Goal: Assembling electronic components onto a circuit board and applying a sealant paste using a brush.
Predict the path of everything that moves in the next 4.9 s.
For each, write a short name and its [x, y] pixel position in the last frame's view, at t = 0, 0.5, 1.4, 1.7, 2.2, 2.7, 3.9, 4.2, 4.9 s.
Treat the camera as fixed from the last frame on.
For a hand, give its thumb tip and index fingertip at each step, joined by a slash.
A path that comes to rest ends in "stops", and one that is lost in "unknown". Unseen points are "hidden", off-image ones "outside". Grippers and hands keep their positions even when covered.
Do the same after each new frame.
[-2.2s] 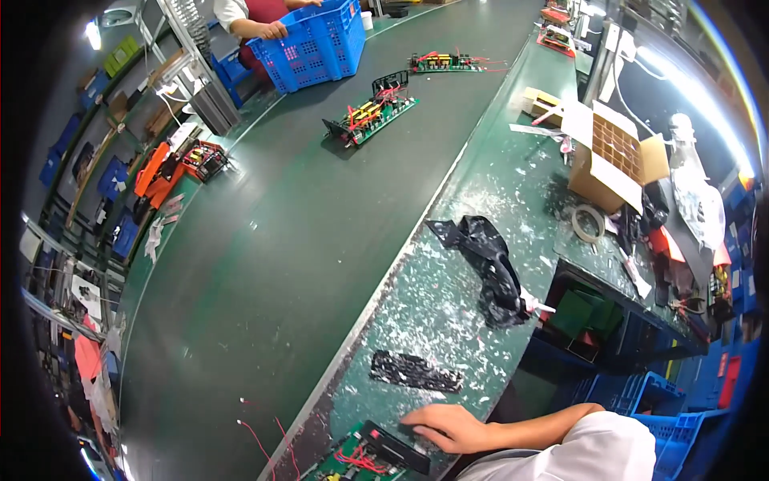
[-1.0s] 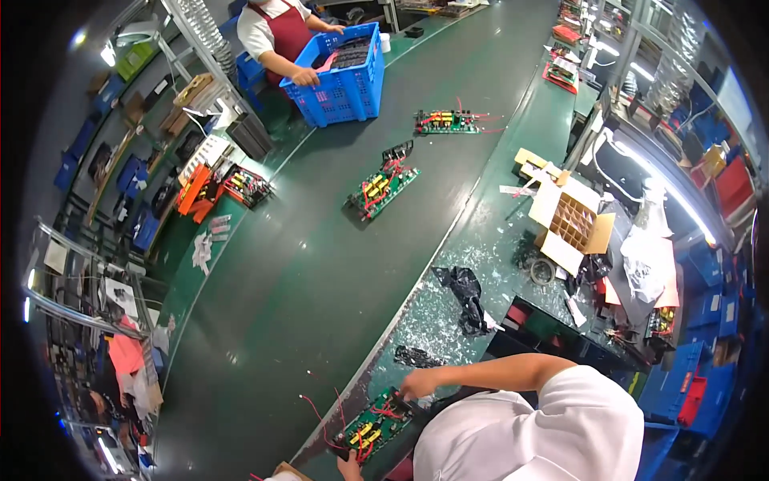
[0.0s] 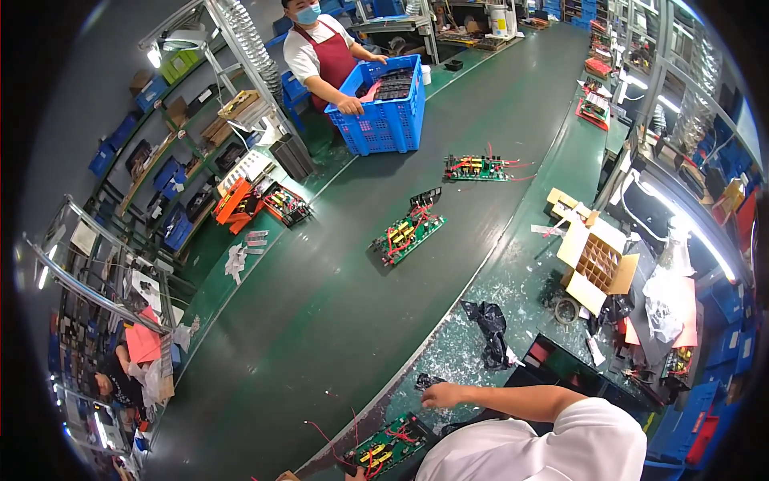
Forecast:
green circuit board with red wires and dangling black end panel: [407, 236] [407, 236] [407, 236] [407, 236] [407, 236] [407, 236] [407, 236] [407, 236] [365, 225]
green circuit board with yellow transformers and red wires: [477, 168] [477, 168] [477, 168] [477, 168] [477, 168] [477, 168] [477, 168] [477, 168] [428, 216]
left hand: [360, 465]/[354, 464] [360, 465]/[353, 464] [315, 446]/[307, 438] [335, 410]/[328, 404] outside [357, 469]/[348, 468] [336, 389]/[317, 387] [325, 331]/[306, 333] [323, 334]/[319, 335]
right hand: [422, 408]/[422, 404] [424, 411]/[426, 408] [454, 327]/[457, 328] [459, 262]/[460, 260] [430, 378]/[428, 378] [456, 317]/[455, 317] [452, 305]/[448, 299] [438, 232]/[445, 206] [444, 236]/[446, 227]

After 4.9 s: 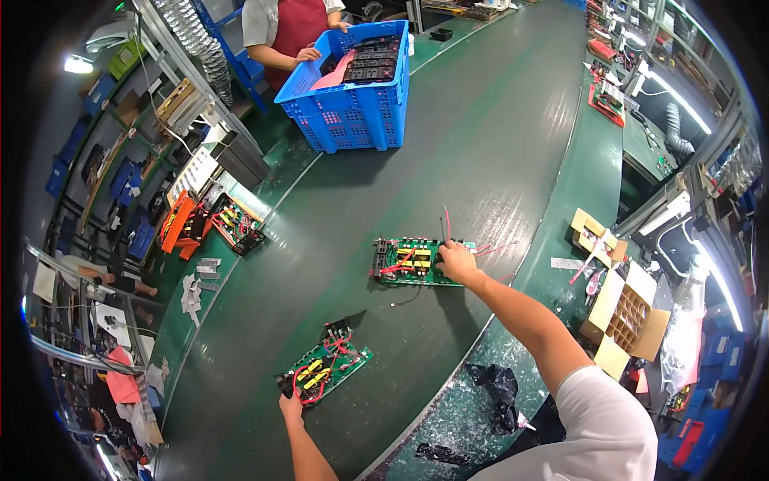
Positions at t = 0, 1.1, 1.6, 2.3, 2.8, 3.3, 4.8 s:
green circuit board with red wires and dangling black end panel: [324, 369] [327, 406] [316, 423] outside outside outside outside
green circuit board with yellow transformers and red wires: [421, 262] [402, 292] [380, 315] [389, 331] [376, 385] [503, 371] [533, 359]
left hand: [299, 389]/[295, 386] [313, 430]/[307, 426] [324, 434]/[324, 439] outside outside outside [443, 393]/[431, 380]
right hand: [438, 268]/[441, 255] [425, 294]/[426, 278] [421, 290]/[424, 271] [424, 295]/[421, 274] [409, 357]/[412, 340] [515, 363]/[528, 350] [583, 454]/[587, 443]

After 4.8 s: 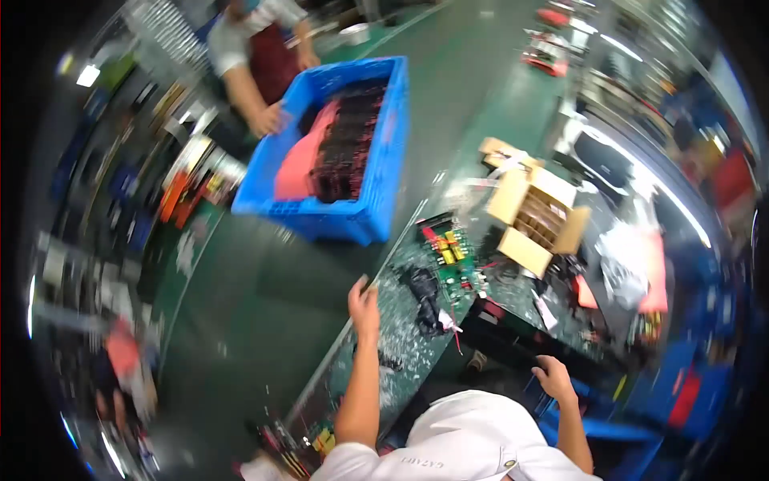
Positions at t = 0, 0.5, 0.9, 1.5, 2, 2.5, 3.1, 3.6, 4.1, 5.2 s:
blue crate with stacked black panels and pink foam: [330, 150] [330, 150] [326, 174] [313, 190] [306, 210] [300, 213] [292, 218] [296, 232] [273, 275] [273, 275]
left hand: [375, 287]/[366, 277] [370, 295]/[352, 296] [325, 171]/[294, 204] [309, 214]/[281, 243] [467, 473]/[461, 475] [602, 477]/[602, 480] outside outside outside [572, 479]/[567, 477]
right hand: [533, 373]/[537, 362] [531, 250]/[522, 241] [472, 185]/[461, 178] [363, 217]/[342, 200] [332, 237]/[333, 218] [320, 239]/[323, 212] [314, 271]/[322, 242] [308, 294]/[315, 267] [291, 339]/[267, 324] outside

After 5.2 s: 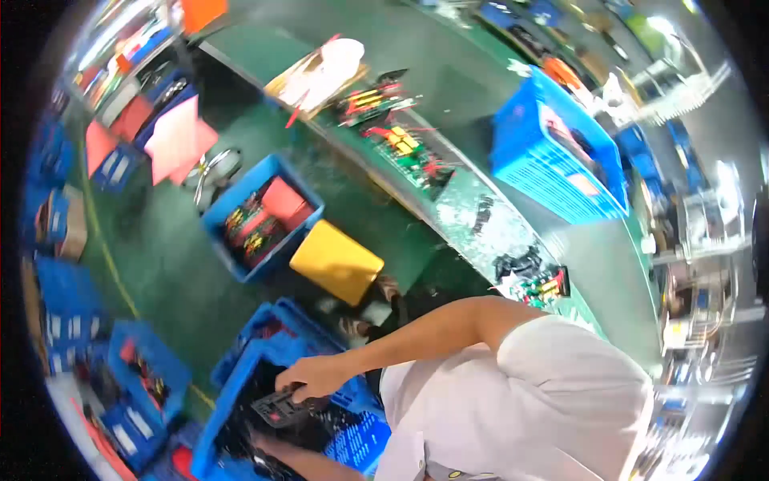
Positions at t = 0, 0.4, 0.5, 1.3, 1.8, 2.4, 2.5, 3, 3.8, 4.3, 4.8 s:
blue crate with loose black panels: [288, 427] [288, 427] [288, 427] [288, 427] [288, 427] [288, 427] [287, 411] [303, 421] [295, 401] [290, 422] [276, 422]
black plastic end panel with red switch: [282, 409] [365, 302] [367, 297] [534, 268] [527, 246] hidden hidden hidden hidden hidden hidden
left hand: [243, 397]/[242, 390] [228, 391]/[225, 392] [224, 360]/[216, 364] [513, 229]/[510, 224] [272, 347]/[259, 347] [269, 439]/[258, 449] [272, 426]/[257, 440] [353, 461]/[353, 467] [358, 448]/[353, 455] [366, 445]/[368, 452] [354, 454]/[361, 457]
right hand: [301, 384]/[286, 375] [382, 306]/[372, 293] [385, 297]/[376, 283] [540, 271]/[547, 268] [507, 184]/[503, 172] [405, 261]/[396, 254] [420, 233]/[414, 227] [328, 284]/[319, 274] [250, 303]/[245, 296] [245, 386]/[232, 376] [230, 394]/[221, 386]

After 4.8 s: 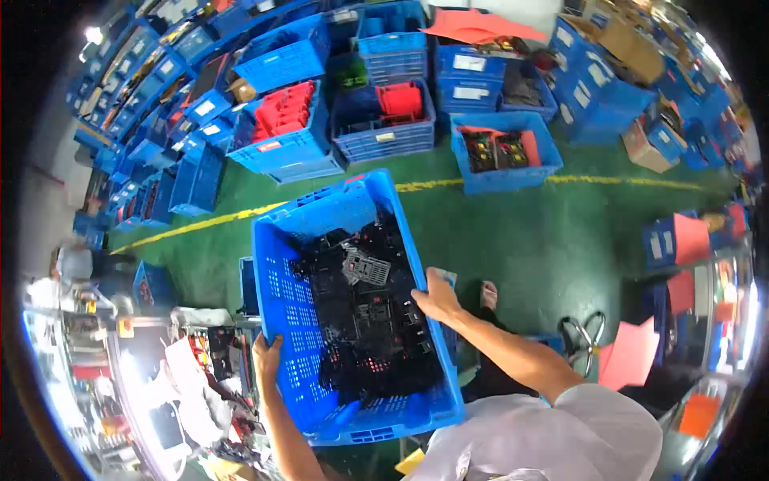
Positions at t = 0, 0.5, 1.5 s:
blue crate with loose black panels: [354, 310] [452, 246] [380, 165]
left hand: [277, 337]/[270, 333] [384, 294]/[372, 289] [336, 221]/[331, 229]
right hand: [412, 293]/[425, 281] [519, 190]/[516, 179] [435, 104]/[429, 95]

